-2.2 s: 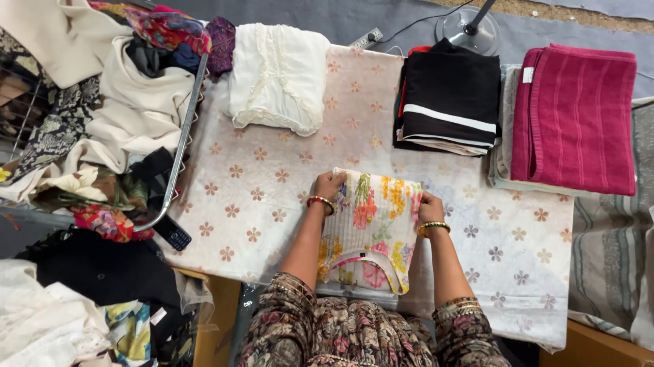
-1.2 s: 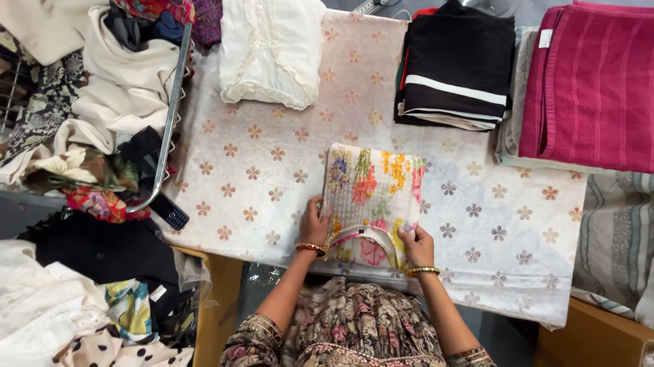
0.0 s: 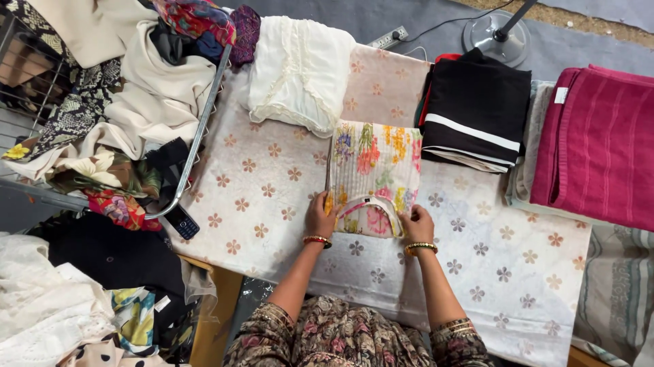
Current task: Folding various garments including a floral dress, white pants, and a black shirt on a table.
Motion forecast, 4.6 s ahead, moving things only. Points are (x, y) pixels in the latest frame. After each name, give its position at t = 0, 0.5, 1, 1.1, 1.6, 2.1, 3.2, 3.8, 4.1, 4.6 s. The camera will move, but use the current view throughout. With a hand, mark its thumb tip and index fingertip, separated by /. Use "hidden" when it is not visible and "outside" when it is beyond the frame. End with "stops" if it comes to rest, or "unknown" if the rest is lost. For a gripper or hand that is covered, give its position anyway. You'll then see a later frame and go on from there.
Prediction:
folded white floral dress: (374, 178) (373, 179) (371, 182) (370, 181) (379, 180) (375, 185) (377, 184) (379, 185) (380, 183) (388, 190)
left hand: (336, 205)/(326, 191) (333, 204)/(325, 205) (329, 218)/(324, 205) (328, 220)/(323, 206) (374, 180)/(381, 167) (377, 169)/(381, 149) (348, 238)/(347, 214) (345, 204)/(331, 187) (348, 203)/(340, 197) (357, 191)/(364, 178)
right hand: (404, 209)/(409, 209) (407, 210)/(405, 210) (399, 221)/(408, 225) (398, 226)/(406, 227) (389, 192)/(407, 169) (380, 177)/(389, 153) (374, 250)/(386, 226) (406, 216)/(423, 202) (407, 218)/(411, 213) (424, 206)/(420, 194)

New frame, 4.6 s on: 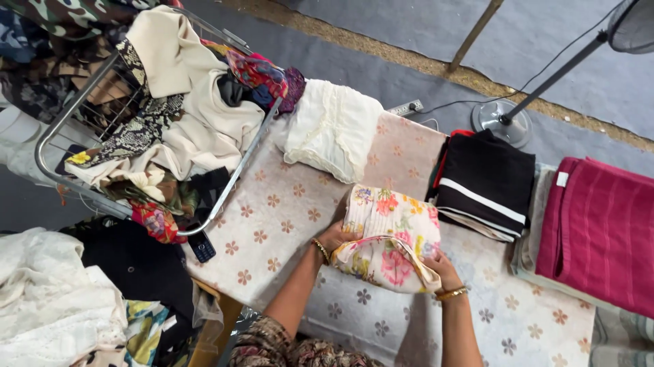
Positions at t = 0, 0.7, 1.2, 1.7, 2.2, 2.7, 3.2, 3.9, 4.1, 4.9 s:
folded white floral dress: (389, 236) (335, 131) (334, 122) (329, 122) (325, 121) (322, 117) (312, 108) stops
cream white pants: (199, 127) (199, 127) (199, 127) (199, 127) (199, 127) (199, 127) (199, 127) (186, 115) (185, 113) (434, 287)
left hand: (360, 235)/(367, 222) (307, 145)/(297, 133) (308, 129)/(299, 120) (345, 127)/(339, 98) (343, 147)/(341, 118) (344, 179)/(346, 154) (286, 230)/(288, 215) (205, 157)/(205, 159) (185, 134)/(179, 125) (407, 309)/(422, 277)
right hand: (422, 257)/(419, 245) (357, 169)/(361, 164) (350, 168)/(354, 163) (356, 137)/(366, 130) (348, 149)/(361, 132) (348, 225)/(357, 203) (350, 258)/(354, 234) (355, 269)/(357, 247) (359, 268)/(362, 247) (400, 219)/(410, 185)

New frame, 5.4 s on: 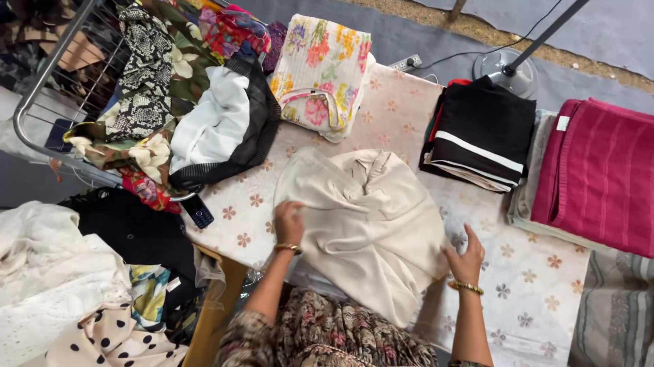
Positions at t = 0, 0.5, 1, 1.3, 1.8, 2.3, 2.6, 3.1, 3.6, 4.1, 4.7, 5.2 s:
cream white pants: (363, 226) (365, 231) (380, 229) (372, 225) (378, 230) (402, 241) (410, 238) (407, 241) (369, 232) (348, 231) (360, 223) (356, 209)
left hand: (296, 216)/(301, 206) (310, 171)/(314, 169) (306, 213)/(299, 207) (291, 209)/(286, 204) (302, 202)/(291, 200) (340, 201)/(339, 176) (337, 213)/(339, 190) (324, 208)/(332, 196) (276, 194)/(284, 188) (229, 186)/(229, 195) (218, 194)/(220, 201) (202, 203)/(205, 204)
right hand: (442, 248)/(467, 224) (416, 274)/(424, 253) (385, 189)/(377, 172) (392, 169)/(390, 165) (382, 172)/(392, 159) (339, 196)/(345, 188) (353, 206)/(351, 198) (349, 243)/(349, 207) (434, 234)/(435, 218) (434, 228)/(431, 215) (450, 294)/(459, 276) (483, 226)/(479, 219)

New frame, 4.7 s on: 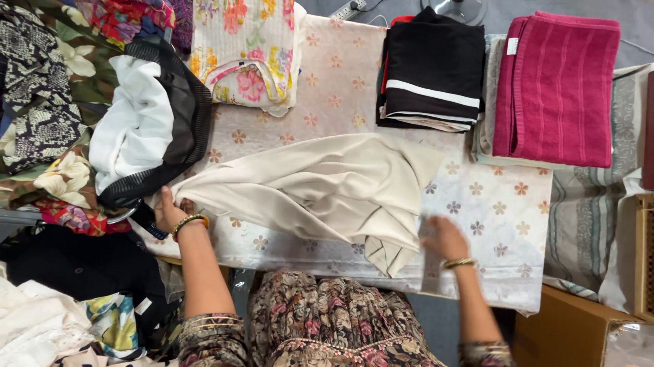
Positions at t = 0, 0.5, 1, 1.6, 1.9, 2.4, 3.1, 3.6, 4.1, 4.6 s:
cream white pants: (322, 189) (314, 175) (316, 184) (367, 163) (350, 184) (359, 186) (355, 187) (359, 192) (358, 194) (345, 185)
left hand: (163, 187)/(168, 194) (151, 200)/(156, 200) (167, 190)/(163, 191) (179, 154)/(168, 146) (196, 198)/(188, 186) (217, 189)/(201, 191) (205, 200)/(188, 194) (234, 199)/(230, 212) (236, 200)/(206, 209) (334, 196)/(338, 189)
right hand: (424, 240)/(431, 221) (448, 167)/(443, 160) (467, 182)/(466, 175) (585, 222)/(589, 225) (478, 253)/(480, 246) (488, 237)/(499, 244) (506, 240)/(524, 237) (500, 250)/(516, 250) (493, 248)/(513, 255) (423, 212)/(427, 200)

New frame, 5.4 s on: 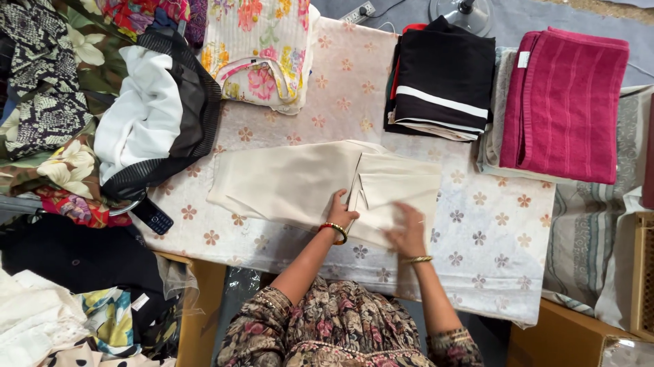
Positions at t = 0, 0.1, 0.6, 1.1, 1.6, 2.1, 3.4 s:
cream white pants: (332, 189) (330, 190) (363, 198) (363, 203) (367, 202) (366, 200) (361, 180)
left hand: (358, 216)/(344, 190) (365, 216)/(351, 190) (254, 204)/(241, 196) (234, 203)/(230, 201) (237, 196)/(226, 199) (221, 191)/(212, 193) (243, 197)/(211, 177)
right hand: (380, 231)/(395, 204) (359, 244)/(377, 210) (499, 262)/(507, 264) (520, 267)/(528, 267) (505, 267)/(519, 269) (521, 255)/(532, 259) (504, 205)/(519, 197)

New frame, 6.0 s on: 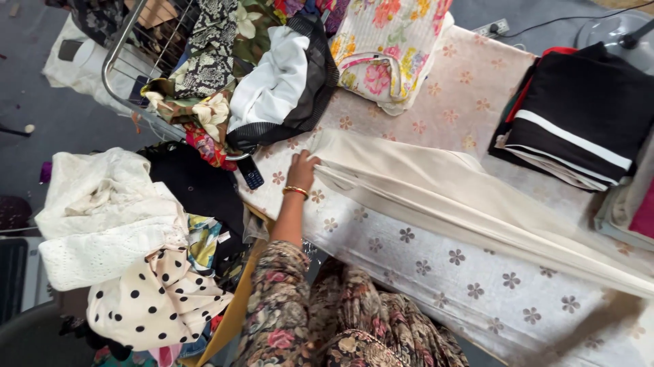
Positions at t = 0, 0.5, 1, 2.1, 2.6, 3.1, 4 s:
cream white pants: (460, 199) (484, 212) (498, 178) (443, 221) (470, 230) (491, 247) (483, 242)
left hand: (310, 167)/(319, 161) (306, 128)/(309, 124) (298, 117)/(308, 111) (301, 185)/(293, 183) (372, 197)/(362, 184) (420, 254)/(430, 244) (395, 224)/(394, 198)

